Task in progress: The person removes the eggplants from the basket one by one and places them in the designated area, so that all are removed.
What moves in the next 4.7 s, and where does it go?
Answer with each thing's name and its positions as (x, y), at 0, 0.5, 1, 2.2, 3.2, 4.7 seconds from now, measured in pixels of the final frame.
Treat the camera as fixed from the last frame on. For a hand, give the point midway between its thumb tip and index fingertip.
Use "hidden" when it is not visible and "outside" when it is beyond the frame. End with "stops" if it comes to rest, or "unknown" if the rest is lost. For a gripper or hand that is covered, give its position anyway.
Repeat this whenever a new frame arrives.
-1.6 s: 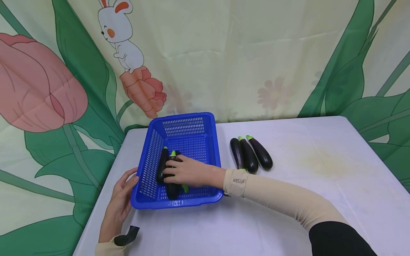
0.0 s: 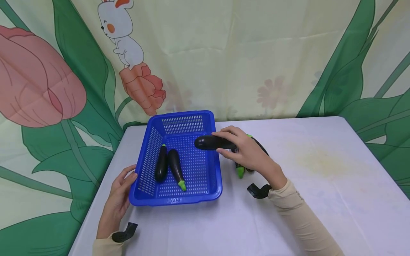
dark purple eggplant: (217, 143) (250, 128) (271, 137) (265, 146) stops
right hand: (217, 145) (254, 127) (273, 131) (267, 139) (265, 129) (212, 156)

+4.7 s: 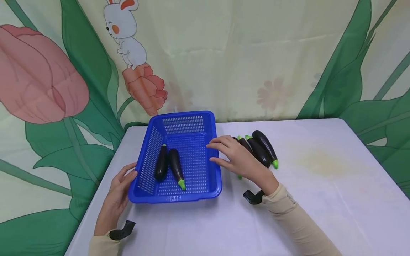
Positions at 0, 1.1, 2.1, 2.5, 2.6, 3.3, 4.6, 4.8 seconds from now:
dark purple eggplant: (176, 167) (176, 167) (175, 167) (177, 168) (178, 168) (176, 161) (206, 136) (213, 134)
right hand: (212, 155) (188, 170) (176, 180) (176, 176) (176, 176) (178, 163) (207, 131) (215, 127)

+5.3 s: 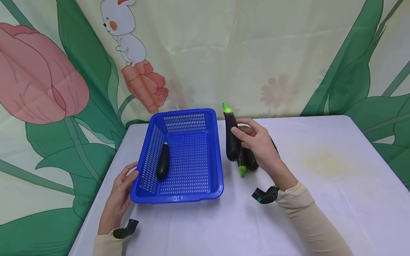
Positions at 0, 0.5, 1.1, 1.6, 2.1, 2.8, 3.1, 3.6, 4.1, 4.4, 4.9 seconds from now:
dark purple eggplant: (232, 134) (248, 133) (274, 134) (285, 139) (288, 143) (284, 147) (283, 148) stops
right hand: (235, 126) (253, 124) (276, 123) (287, 128) (290, 133) (286, 138) (285, 139) (283, 140) (286, 139) (285, 136) (271, 124)

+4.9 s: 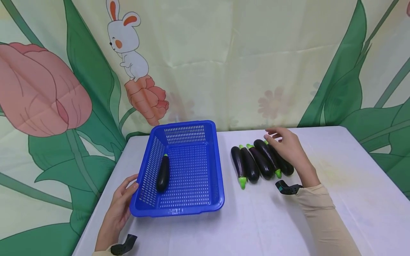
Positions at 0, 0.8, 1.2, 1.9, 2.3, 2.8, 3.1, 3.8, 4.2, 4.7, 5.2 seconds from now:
right hand: (269, 133) (230, 140) (217, 141) (192, 152) (180, 159) (170, 167) (173, 164) (168, 171) (165, 172) (164, 172) (166, 165)

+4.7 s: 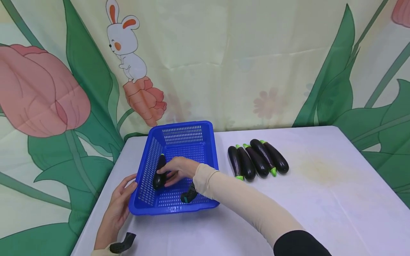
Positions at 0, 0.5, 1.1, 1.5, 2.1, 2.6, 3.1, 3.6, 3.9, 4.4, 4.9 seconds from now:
dark purple eggplant: (160, 173) (161, 165) (183, 152) (206, 142) (235, 134) (259, 132) (273, 136) (281, 145) (284, 148) (284, 151) hidden
right hand: (163, 171) (165, 164) (185, 153) (209, 143) (240, 134) (263, 133) (278, 134) (287, 145) (293, 147) (294, 149) unknown

